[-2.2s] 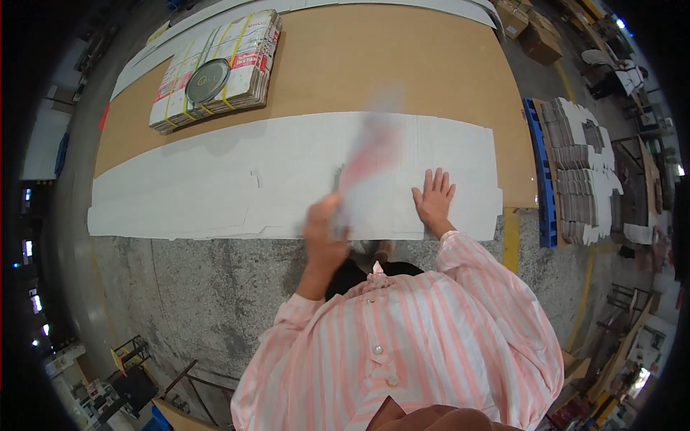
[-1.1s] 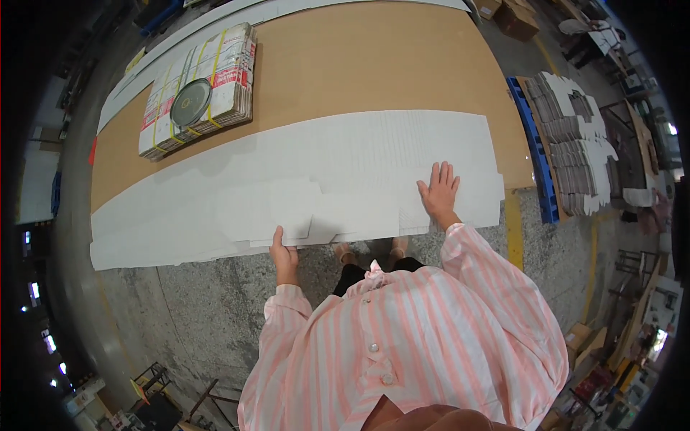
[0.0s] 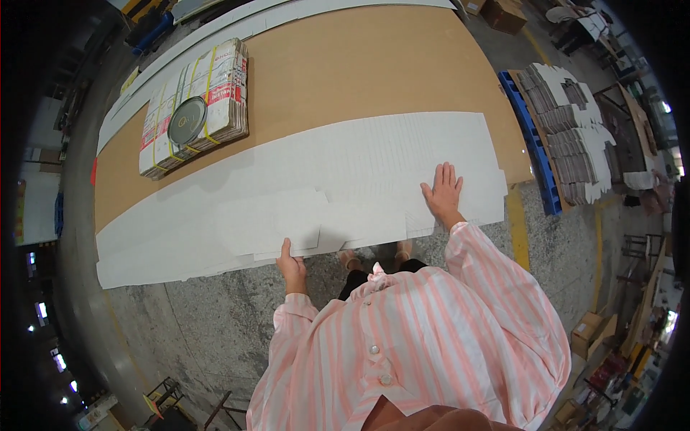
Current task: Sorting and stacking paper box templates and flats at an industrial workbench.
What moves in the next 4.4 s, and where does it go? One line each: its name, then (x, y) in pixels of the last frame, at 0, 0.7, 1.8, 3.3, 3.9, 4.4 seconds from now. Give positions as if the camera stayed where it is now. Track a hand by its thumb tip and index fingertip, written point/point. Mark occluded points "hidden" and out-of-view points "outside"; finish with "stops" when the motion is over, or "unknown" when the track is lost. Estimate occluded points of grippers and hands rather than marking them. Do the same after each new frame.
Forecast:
white box template with red printed side: (276, 223) (276, 225) (297, 216) (281, 221) (283, 218) (282, 204)
left hand: (287, 241)/(290, 237) (271, 246)/(272, 242) (274, 247)/(287, 234) (290, 236)/(283, 229) (287, 233)/(283, 227) (275, 215)/(270, 210)

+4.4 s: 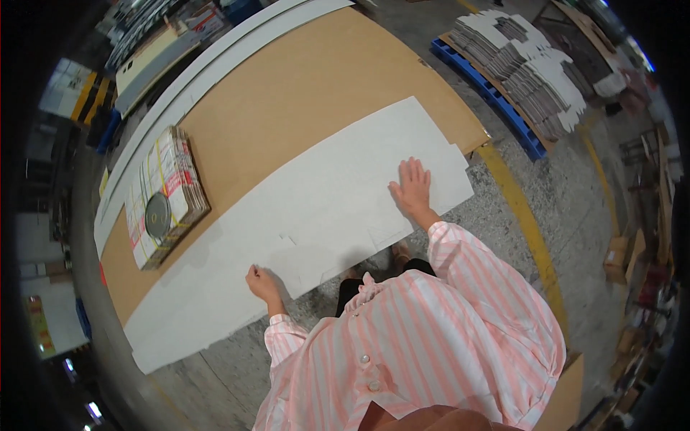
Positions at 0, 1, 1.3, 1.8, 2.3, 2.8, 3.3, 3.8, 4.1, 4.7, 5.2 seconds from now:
long row of overlapping white box templates: (296, 221) (307, 241) (299, 244) (275, 254) (263, 258) (268, 260) (263, 254) (260, 254) (258, 257) (254, 259) (253, 265)
left hand: (259, 270)/(254, 267) (316, 139)/(321, 135) (317, 139)/(324, 132) (283, 160)/(288, 158) (243, 187)/(249, 182) (247, 207)/(252, 196) (264, 247)/(270, 242) (251, 259)/(258, 254) (240, 255)/(248, 250) (232, 267)/(239, 261) (221, 281)/(227, 277)
right hand: (392, 185)/(403, 163) (425, 227)/(411, 215) (430, 227)/(419, 217) (392, 251)/(373, 233) (367, 281)/(354, 275) (356, 276)/(340, 262) (345, 275)/(337, 257) (328, 285)/(321, 264) (325, 286)/(318, 269) (305, 294)/(295, 275) (292, 308)/(287, 291)

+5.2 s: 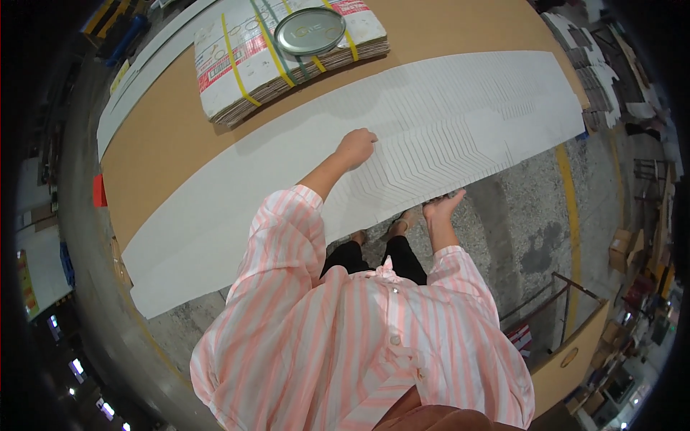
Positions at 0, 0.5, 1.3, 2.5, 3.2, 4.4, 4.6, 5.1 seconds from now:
long row of overlapping white box templates: (350, 156) (348, 156) (346, 160) (320, 171) (331, 165) (331, 167) (320, 172) (315, 175)
left hand: (367, 144)/(373, 142) (369, 143)/(378, 141) (301, 172)/(309, 166) (280, 189)/(286, 186) (307, 172)/(312, 165) (300, 174)/(300, 173) (271, 181)/(274, 180) (261, 195)/(267, 189)
right hand: (464, 188)/(444, 173) (467, 181)/(449, 164) (392, 232)/(392, 230) (322, 262)/(327, 257) (335, 263)/(336, 257) (383, 212)/(393, 194) (358, 233)/(363, 225) (315, 269)/(319, 261)

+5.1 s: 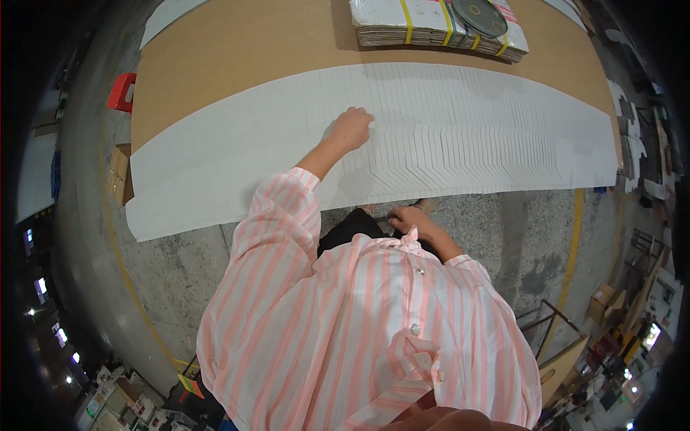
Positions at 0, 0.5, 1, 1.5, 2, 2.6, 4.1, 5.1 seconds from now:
long row of overlapping white box templates: (415, 131) (427, 132) (426, 133) (418, 132) (416, 128) (451, 96) stops
left hand: (364, 127)/(370, 124) (396, 124)/(398, 123) (398, 130)/(396, 131) (374, 122)/(373, 120) (316, 137)/(325, 134) (311, 131)/(321, 127) (343, 132)/(334, 131) (346, 128)/(343, 122)
right hand: (392, 222)/(393, 215) (412, 207)/(412, 200) (464, 181)/(480, 167) (465, 183)/(477, 171) (379, 222)/(376, 213) (366, 224)/(362, 218) (441, 181)/(451, 168) (412, 192)/(415, 190)

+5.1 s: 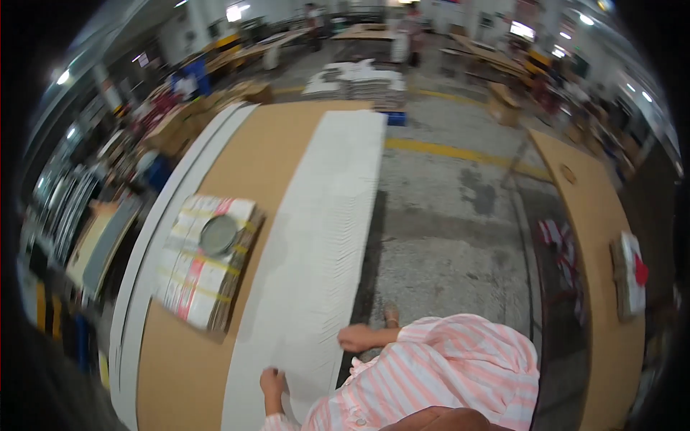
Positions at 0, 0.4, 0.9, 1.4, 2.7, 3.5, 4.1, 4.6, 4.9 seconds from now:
left hand: (280, 373)/(276, 372) (271, 378)/(270, 378) (299, 337)/(290, 325) (386, 251)/(384, 242) (408, 127)/(407, 128) (402, 100)/(402, 101) (392, 90)/(390, 91) (384, 87)/(382, 88) (376, 83)/(375, 84)
right hand: (344, 344)/(344, 340) (350, 363)/(350, 360) (393, 317)/(394, 316) (440, 274)/(440, 280) (458, 159)/(459, 160) (440, 134)/(442, 135) (426, 102)/(426, 103) (419, 113)/(420, 113) (407, 95)/(407, 96)

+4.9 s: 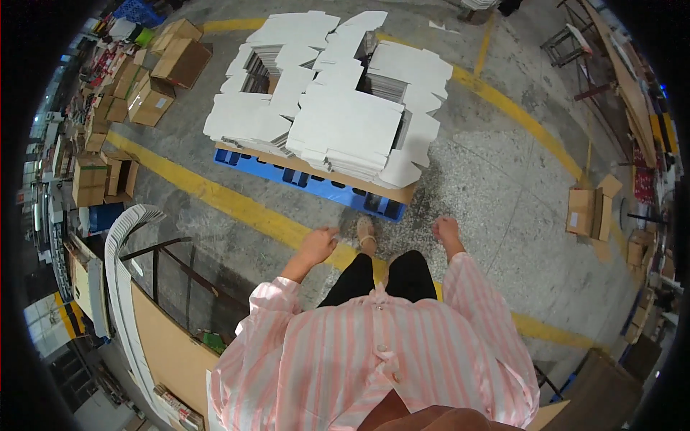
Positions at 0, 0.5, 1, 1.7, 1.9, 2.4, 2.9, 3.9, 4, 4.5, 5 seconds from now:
bunch of die-cut gray-white box flats: hidden (420, 132) (420, 128) (434, 117) (438, 101) (431, 64) (414, 162) (459, 419) outside outside outside
left hand: (335, 241)/(337, 231) (334, 278)/(332, 273) (355, 262)/(352, 258) (380, 232)/(377, 227) (384, 220)/(380, 214) (425, 185)/(418, 173) (446, 205)/(441, 183) outside outside outside outside
right hand: (435, 220)/(432, 224) (421, 188)/(423, 189) (425, 193)/(427, 196) (456, 157)/(455, 151) (480, 112)/(474, 106) (486, 59)/(479, 52) (489, 204)/(480, 186) (431, 254)/(428, 252) (414, 271)/(412, 265) (397, 292)/(385, 299) (374, 308)/(361, 301)

